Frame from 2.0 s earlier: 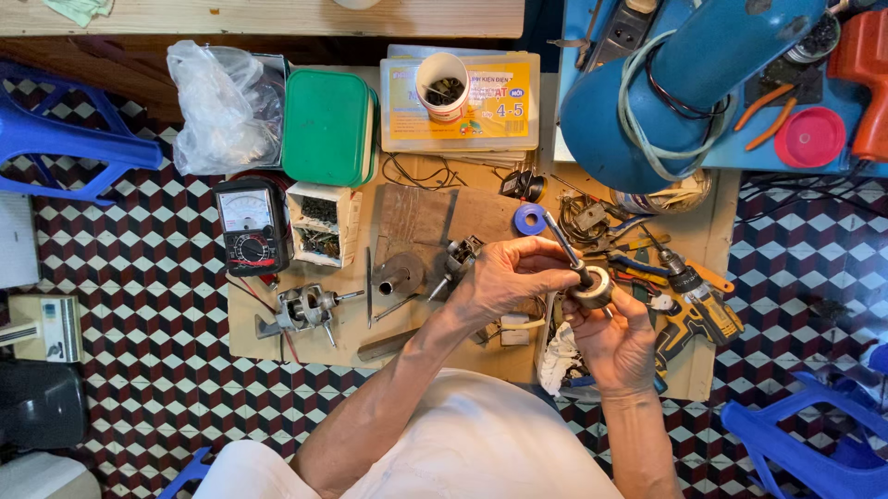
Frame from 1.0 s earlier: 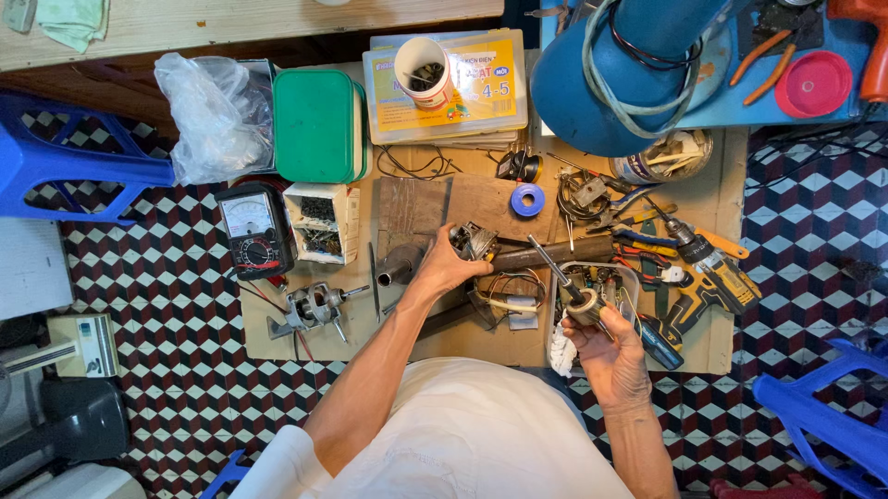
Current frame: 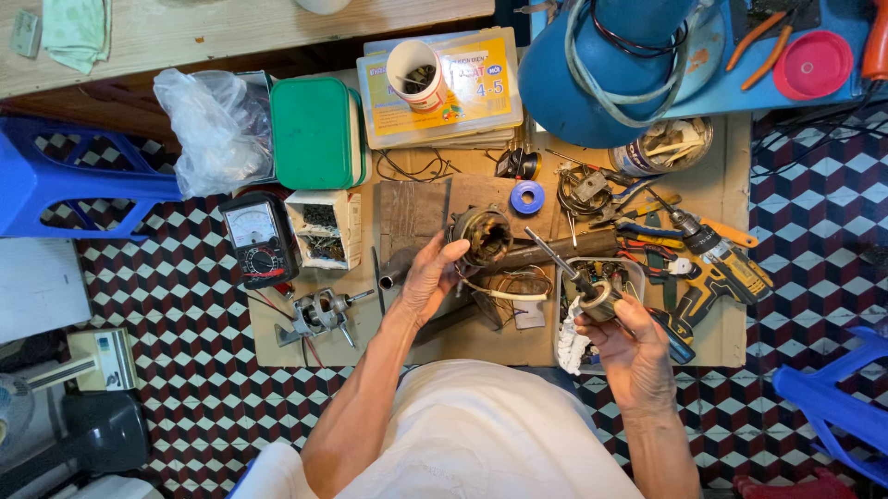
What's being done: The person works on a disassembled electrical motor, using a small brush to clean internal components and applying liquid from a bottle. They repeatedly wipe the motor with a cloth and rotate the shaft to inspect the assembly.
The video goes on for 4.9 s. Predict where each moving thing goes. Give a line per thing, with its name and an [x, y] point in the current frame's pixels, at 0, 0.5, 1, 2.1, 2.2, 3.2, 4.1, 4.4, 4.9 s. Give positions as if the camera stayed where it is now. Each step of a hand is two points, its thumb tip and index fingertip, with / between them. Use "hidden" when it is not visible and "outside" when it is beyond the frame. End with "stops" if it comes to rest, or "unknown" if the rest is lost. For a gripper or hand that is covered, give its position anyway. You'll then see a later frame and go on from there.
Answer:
metal rotor with shaft: [594, 295] [598, 278] [572, 253] [542, 215] [540, 217] [554, 247] [574, 260] [574, 260] [562, 267]
motor stator housing with wires: [480, 236] [495, 214] [489, 206] [485, 195] [484, 195] [520, 212] [534, 229] [527, 234] [517, 245]
left hand: [459, 246]/[466, 228] [463, 228]/[477, 220] [458, 217]/[474, 208] [457, 207]/[466, 201] [455, 209]/[466, 202] [524, 256]/[469, 170] [485, 200]/[525, 197] [482, 202]/[520, 200] [467, 209]/[509, 206]
right hand: [623, 305]/[604, 293] [623, 283]/[609, 267] [590, 256]/[586, 248] [532, 214]/[552, 202] [531, 215]/[550, 200] [567, 247]/[557, 230] [600, 251]/[570, 254] [589, 262]/[588, 248] [564, 279]/[572, 257]

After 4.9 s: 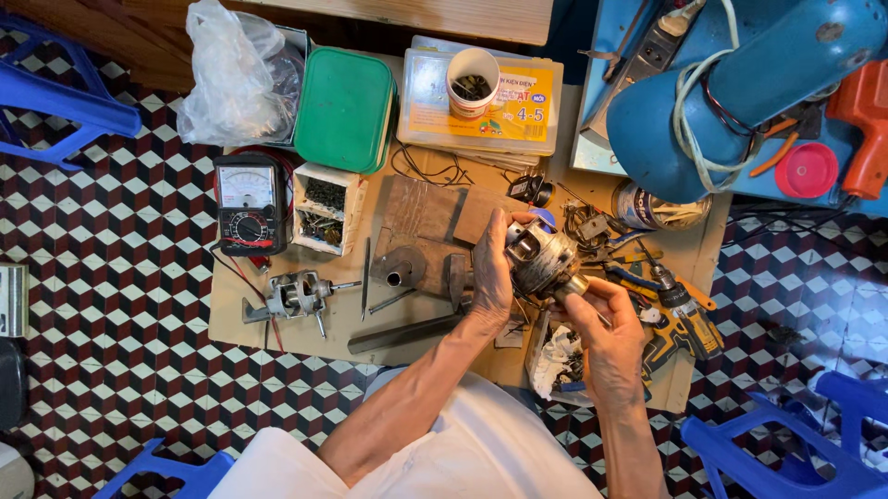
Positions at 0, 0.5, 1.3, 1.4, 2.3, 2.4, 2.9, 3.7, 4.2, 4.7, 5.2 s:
metal rotor with shaft: [570, 287] [566, 297] [571, 297] [572, 298] [567, 288] [568, 286] [565, 289] [591, 306] [624, 325] [613, 303] [606, 288]
motor stator housing with wires: [540, 258] [538, 264] [540, 265] [540, 264] [537, 257] [537, 256] [529, 254] [522, 246] [472, 215] [457, 211] [459, 217]
left hand: [491, 211]/[530, 217] [496, 215]/[533, 223] [489, 214]/[528, 225] [491, 213]/[531, 226] [487, 209]/[528, 219] [488, 209]/[529, 219] [480, 207]/[517, 222] [470, 204]/[505, 211] [425, 187]/[423, 192] [432, 174]/[427, 193] [433, 181]/[410, 193]
right hand: [574, 299]/[579, 279] [578, 303]/[574, 291] [561, 322]/[590, 292] [562, 322]/[593, 292] [557, 311]/[581, 281] [558, 310]/[583, 280] [559, 311]/[581, 283] [608, 319]/[603, 296] [647, 342]/[634, 320] [647, 314]/[612, 300] [633, 300]/[615, 287]

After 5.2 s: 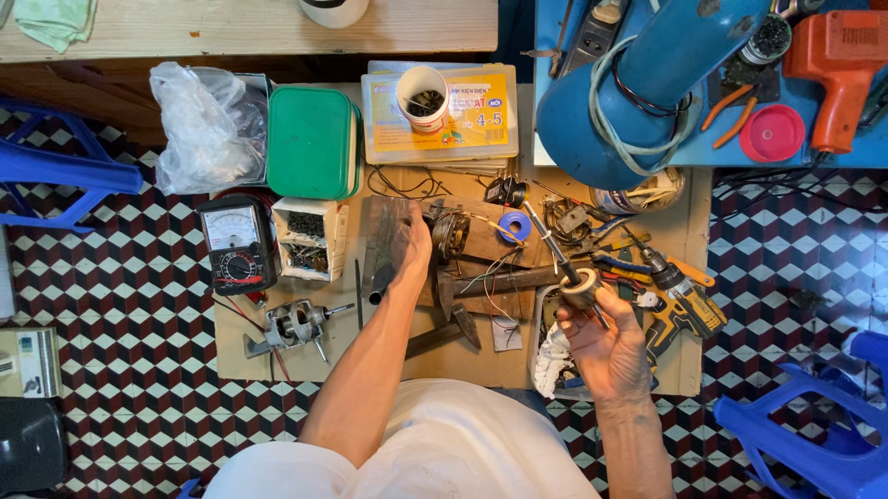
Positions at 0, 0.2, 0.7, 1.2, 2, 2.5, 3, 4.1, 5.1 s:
metal rotor with shaft: [579, 284] [577, 281] [575, 279] [565, 277] [549, 284] [515, 284] [525, 287] [608, 307] [541, 279]
motor stator housing with wires: [443, 231] [441, 232] [348, 226] [348, 226] [348, 226] [346, 232] [354, 228] [440, 203] [451, 241]
left hand: [412, 200]/[395, 214] [415, 205]/[400, 209] [504, 237]/[519, 227] [493, 236]/[509, 234] [527, 284]/[538, 252] [367, 256]/[322, 255] [373, 249]/[337, 206] [387, 187]/[420, 178] [411, 218]/[463, 198]
right hand: [604, 294]/[589, 282] [600, 294]/[589, 273] [577, 296]/[593, 268] [560, 297]/[585, 267] [576, 288]/[555, 282] [534, 287]/[523, 274] [546, 292]/[533, 276] [636, 322]/[623, 298] [534, 293]/[559, 274]

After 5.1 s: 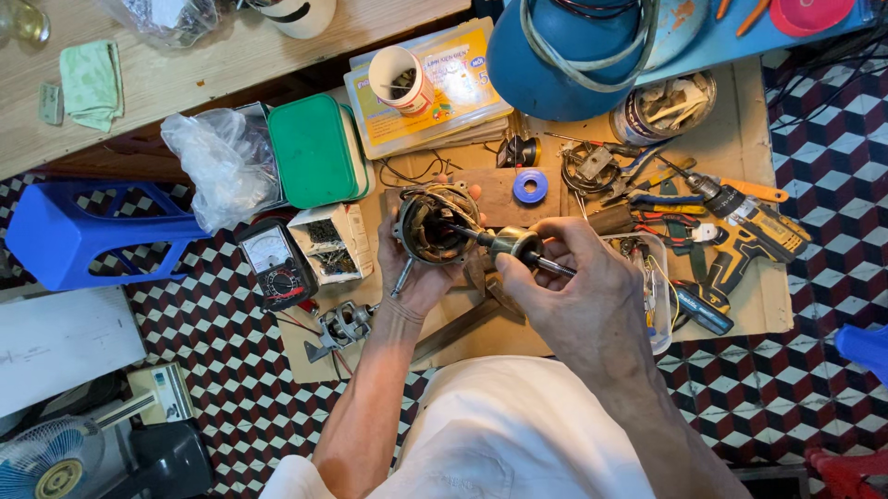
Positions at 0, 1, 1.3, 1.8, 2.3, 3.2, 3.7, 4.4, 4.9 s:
metal rotor with shaft: [512, 245] [516, 249] [522, 240] [545, 235] [542, 230] [529, 229] [509, 182] [546, 207] [547, 216]
motor stator housing with wires: [436, 225] [465, 226] [478, 226] [502, 217] [491, 231] [477, 231] [468, 169] [501, 199] [499, 204]
clear oil bottle with green cap: hidden hidden hidden outside outside outside outside [648, 230] [618, 236]
left hand: [389, 210]/[442, 179] [421, 215]/[457, 204] [454, 214]/[479, 208] [477, 224]/[493, 209] [468, 238]/[483, 218] [440, 209]/[443, 196] [455, 189]/[469, 157] [493, 210]/[502, 190] [484, 216]/[495, 194]
right hand: [504, 262]/[533, 236] [511, 263]/[531, 240] [523, 253]/[531, 236] [551, 248]/[555, 222] [743, 135]/[696, 144] outside unknown

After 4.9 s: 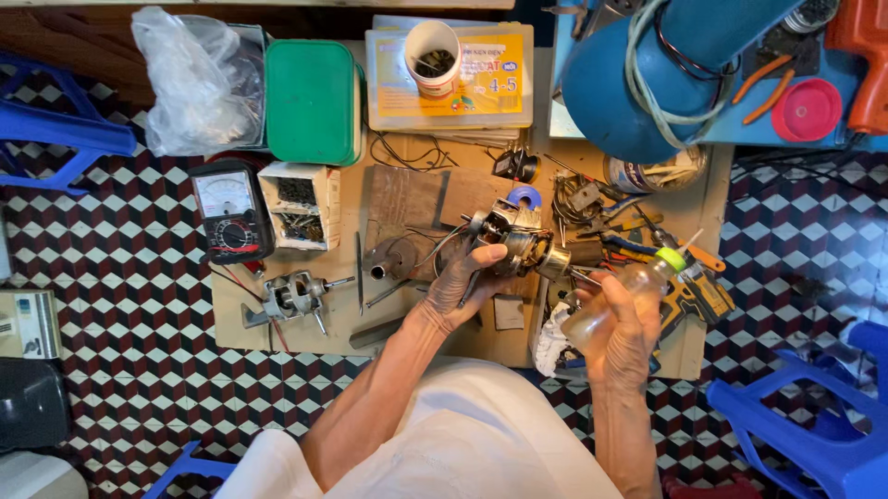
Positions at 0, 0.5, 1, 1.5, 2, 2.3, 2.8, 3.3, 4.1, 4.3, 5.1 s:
metal rotor with shaft: [555, 263] [505, 242] [459, 227] [485, 261] [489, 287] [517, 304] [524, 308] [520, 305] [526, 305] [529, 308] [587, 330]
motor stator housing with wires: [511, 240] [460, 230] [406, 222] [436, 246] [445, 266] [474, 280] [489, 288] [483, 285] [479, 276] [485, 275] [455, 214]
clear oil bottle with green cap: [620, 301] [635, 289] [537, 240] [524, 230] stops
left hand: [497, 250]/[506, 228] [446, 241]/[454, 223] [398, 234]/[410, 210] [431, 259]/[437, 233] [442, 277]/[451, 251] [469, 290]/[478, 270] [485, 297]/[496, 280] [474, 288]/[493, 275] [468, 285]/[484, 269] [473, 288]/[482, 262] [449, 206]/[457, 206]
right hand: [607, 286]/[627, 267] [608, 279]/[633, 270] [520, 242]/[551, 215] [509, 237]/[540, 209] [526, 271]/[540, 243] [508, 323]/[522, 288] [530, 315]/[520, 306] [512, 324]/[528, 295] [526, 316]/[532, 293] [531, 316]/[532, 294] [606, 343]/[594, 323]

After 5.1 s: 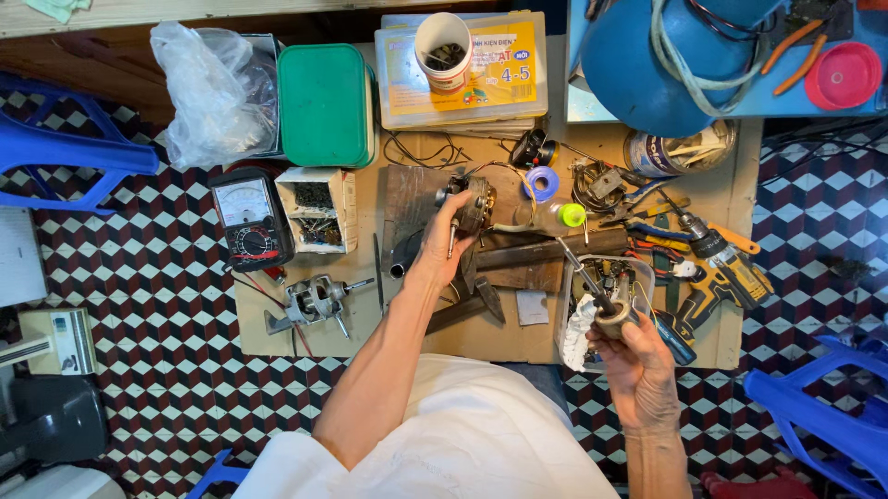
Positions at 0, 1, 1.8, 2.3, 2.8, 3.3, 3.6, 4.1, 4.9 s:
metal rotor with shaft: [609, 316] [578, 290] [566, 289] [566, 292] [560, 287] [587, 280] [585, 280] [525, 248] [514, 226]
motor stator housing with wires: [468, 205] [494, 196] stops
clear oil bottle with green cap: [562, 216] [562, 216] [562, 216] [562, 216] [562, 216] [562, 216] [562, 216] [562, 216] [616, 285]
left hand: [462, 197]/[470, 197] [498, 202]/[462, 175] [516, 244]/[527, 239] [516, 244]/[526, 240] [537, 281]/[541, 267] [492, 191]/[462, 195] [479, 206]/[458, 202] [539, 257]/[536, 249] [526, 237]/[515, 215]
right hand: [629, 328]/[616, 309] [594, 308]/[587, 286] [578, 306]/[578, 281] [561, 312]/[584, 282] [581, 296]/[561, 285] [605, 295]/[591, 282] [603, 292]/[591, 279] [585, 255]/[581, 243] [638, 285]/[627, 259]

